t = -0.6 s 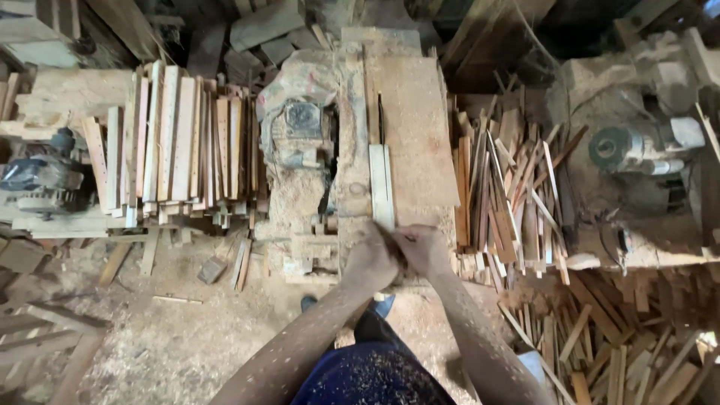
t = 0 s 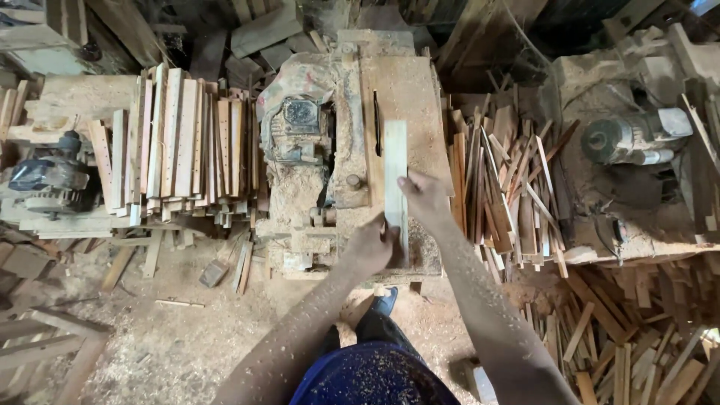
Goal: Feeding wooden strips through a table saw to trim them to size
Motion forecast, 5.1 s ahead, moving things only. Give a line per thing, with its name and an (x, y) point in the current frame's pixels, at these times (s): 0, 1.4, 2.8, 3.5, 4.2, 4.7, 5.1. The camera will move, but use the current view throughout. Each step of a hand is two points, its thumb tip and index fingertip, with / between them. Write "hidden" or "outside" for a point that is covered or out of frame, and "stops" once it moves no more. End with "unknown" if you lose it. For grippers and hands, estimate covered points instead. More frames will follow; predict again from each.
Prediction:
pale cream wooden strip: (396, 185) (375, 142) (472, 174) (216, 150) (169, 131) stops
left hand: (403, 236)/(393, 223) (379, 197)/(375, 163) (469, 234)/(450, 216) (213, 204)/(198, 193) (189, 172)/(176, 155) (365, 183)/(361, 163) (456, 192)/(452, 177)
right hand: (401, 187)/(397, 185) (384, 173)/(384, 171) (464, 210)/(464, 209) (216, 177)/(224, 175) (197, 169)/(206, 157) (363, 166)/(369, 153) (470, 196)/(470, 194)

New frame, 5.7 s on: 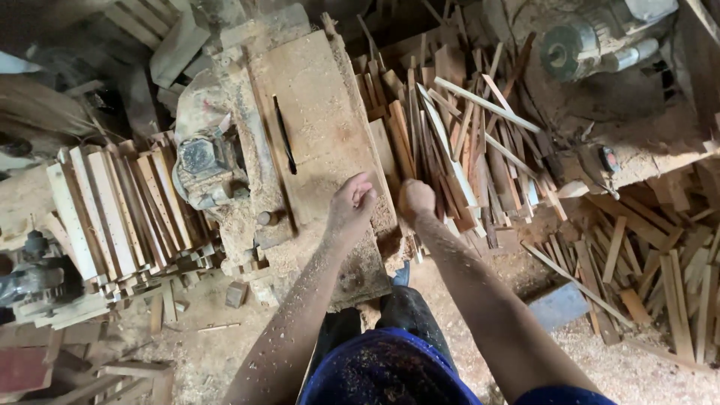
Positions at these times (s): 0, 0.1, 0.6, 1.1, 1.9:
grayish wooden slat with a knot: (387, 163) (388, 166) (388, 169) (406, 162) (311, 245)
left hand: (377, 192)/(369, 174) (376, 191)/(369, 174) (375, 193)/(367, 175) (381, 191)/(375, 175) (349, 235)/(344, 236)
right hand: (405, 194)/(408, 196) (414, 192)/(414, 193) (407, 187)/(408, 191) (417, 178)/(424, 166) (353, 203)/(356, 205)

